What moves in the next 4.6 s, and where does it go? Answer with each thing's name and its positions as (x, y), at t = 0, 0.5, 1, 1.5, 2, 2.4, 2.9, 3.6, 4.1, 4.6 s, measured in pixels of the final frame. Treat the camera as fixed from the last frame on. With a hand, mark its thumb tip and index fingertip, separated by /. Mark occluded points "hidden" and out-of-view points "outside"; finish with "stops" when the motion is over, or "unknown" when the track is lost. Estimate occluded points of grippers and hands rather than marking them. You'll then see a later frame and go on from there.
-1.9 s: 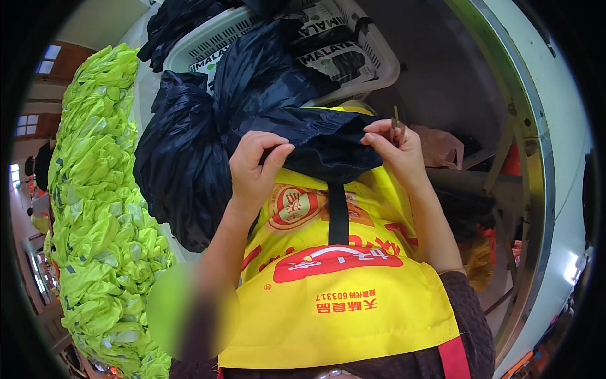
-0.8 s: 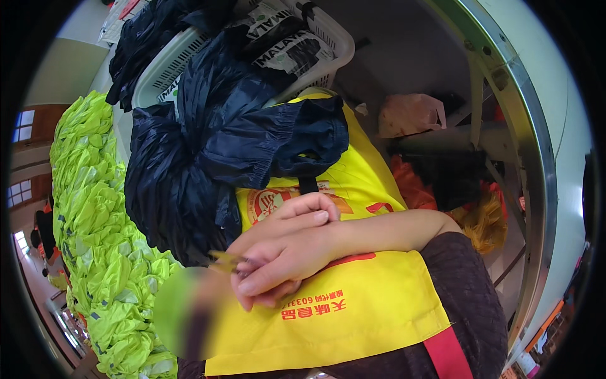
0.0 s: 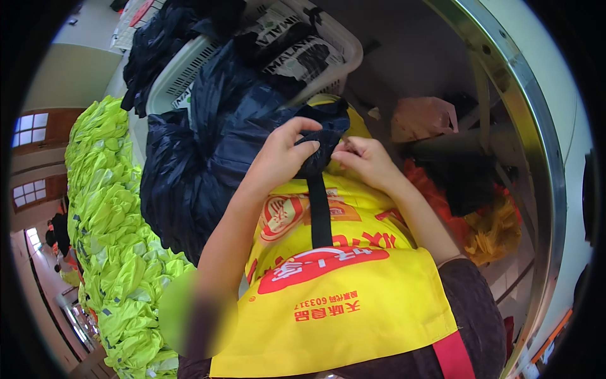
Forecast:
small thread snips: (343, 144) (308, 101) (263, 112) (264, 165) (272, 144) (287, 94) (203, 74) (222, 111) (229, 96) (225, 135)
navy rain trousers: (284, 137) (252, 125) (222, 125) (216, 123) (189, 125) (177, 138) (162, 170) (149, 165) (161, 153) (150, 163)
left hand: (315, 145)/(318, 135) (258, 147)/(279, 127) (253, 144)/(250, 136) (234, 133)/(236, 131) (246, 137)/(247, 133) (226, 135)/(231, 133) (197, 167)/(196, 147) (134, 156)/(134, 144) (139, 153)/(152, 145) (128, 166)/(139, 157)
right hand: (335, 158)/(336, 156) (294, 123)/(294, 128) (254, 132)/(258, 135) (266, 143)/(254, 175) (277, 131)/(267, 156) (267, 108)/(262, 100) (187, 98)/(210, 83) (209, 122)/(213, 129) (213, 105)/(215, 107) (216, 150)/(223, 152)

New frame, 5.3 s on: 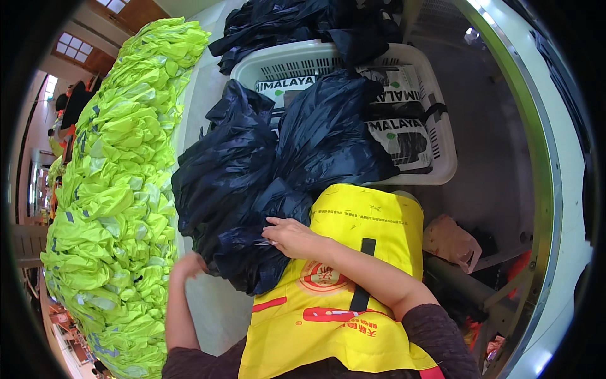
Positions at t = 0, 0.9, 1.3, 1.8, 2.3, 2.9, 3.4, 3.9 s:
small thread snips: (272, 243) (412, 197) (441, 221) (418, 232) hidden hidden hidden hidden
navy rain trousers: (331, 133) (356, 149) (371, 185) (363, 205) (350, 236) (353, 191) (342, 201) (359, 194)
left hand: (208, 267)/(210, 268) (297, 211)/(291, 206) (327, 216)/(332, 200) (352, 242)/(349, 196) (290, 251)/(325, 219) (239, 202)/(232, 194) (374, 273)/(374, 219) (365, 126)/(363, 118)
right hand: (274, 240)/(267, 234) (417, 177)/(409, 181) (408, 218)/(417, 203) (392, 231)/(394, 220) (411, 195)/(410, 184) (428, 194)/(417, 188) (396, 195)/(390, 190) (376, 211)/(361, 208)

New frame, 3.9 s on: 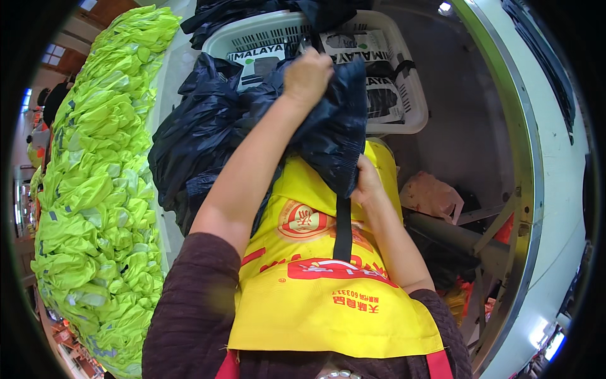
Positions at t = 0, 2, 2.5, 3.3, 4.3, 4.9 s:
small thread snips: hidden (354, 111) (327, 105) (359, 107) hidden (337, 138)
navy rain trousers: (327, 123) (315, 131) (297, 124) (298, 106) (306, 107) (308, 110)
left hand: (330, 69)/(329, 62) (333, 164)/(332, 160) (326, 149)/(329, 142) (327, 130)/(327, 128) (328, 140)/(325, 139) (327, 149)/(331, 145)
right hand: (349, 149)/(334, 148) (336, 123)/(351, 111) (312, 111)/(315, 118) (344, 109)/(330, 111) (366, 132)/(353, 139) (341, 144)/(340, 149)

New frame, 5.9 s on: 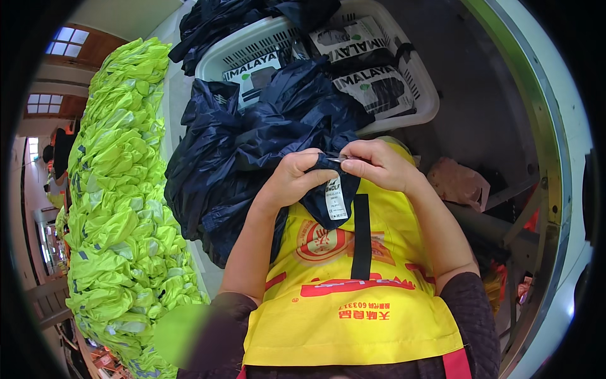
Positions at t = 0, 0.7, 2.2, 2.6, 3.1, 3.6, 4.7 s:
small thread snips: (339, 159) (354, 146) (343, 139) (331, 138) (337, 192) (311, 167) (311, 173)
navy rain trousers: (303, 133) (300, 136) (298, 141) (294, 145) (283, 156) (277, 145) (291, 142)
left hand: (333, 177)/(335, 169) (332, 183)/(334, 177) (324, 193)/(326, 188) (301, 191)/(298, 179) (253, 159)/(253, 159) (297, 162)/(299, 159) (290, 161)/(291, 160)
right hand: (344, 165)/(346, 165) (338, 155)/(336, 156) (340, 146)/(341, 156) (332, 152)/(330, 140) (335, 194)/(330, 186) (295, 180)/(297, 162) (311, 184)/(320, 174)

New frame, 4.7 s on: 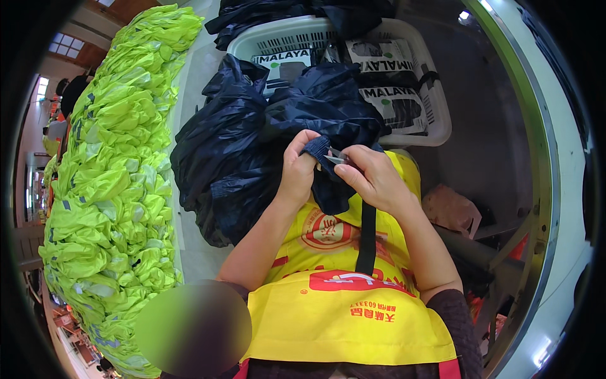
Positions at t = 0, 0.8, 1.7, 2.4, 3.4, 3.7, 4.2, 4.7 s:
small thread snips: (341, 159) (367, 158) (334, 169) (357, 164) (392, 175) (403, 171) (327, 149) (346, 133)
navy rain trousers: (327, 128) (328, 127) (329, 132) (331, 132) (319, 150) (327, 150) (310, 152) (311, 148)
left hand: (321, 145)/(323, 144) (326, 147)/(328, 146) (323, 154)/(325, 152) (326, 153)/(327, 151) (279, 178)/(281, 169) (289, 149)/(293, 162) (290, 158)/(300, 156) (307, 169)/(309, 162)
right hand: (340, 168)/(347, 163) (341, 155)/(343, 152) (335, 175)/(346, 173) (337, 162)/(341, 161) (380, 174)/(383, 159) (393, 169)/(396, 156) (314, 163)/(319, 151) (325, 131)/(331, 138)

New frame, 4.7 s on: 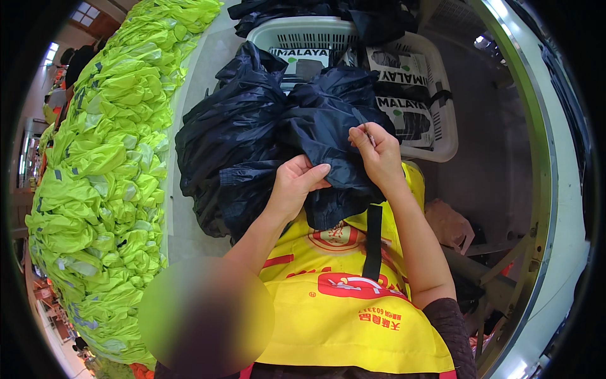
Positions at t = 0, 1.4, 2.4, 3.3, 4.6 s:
small thread snips: (369, 137) (365, 145) (436, 168) (349, 136) (300, 177)
navy rain trousers: (331, 147) (341, 147) (350, 153) (246, 159) (270, 144)
left hand: (326, 167)/(328, 161) (337, 143)/(335, 140) (315, 163)/(307, 120) (243, 225)/(245, 233) (310, 202)/(313, 192)
right hand: (350, 132)/(353, 140) (367, 156)/(368, 153) (422, 167)/(420, 172) (330, 146)/(332, 138) (291, 189)/(295, 166)

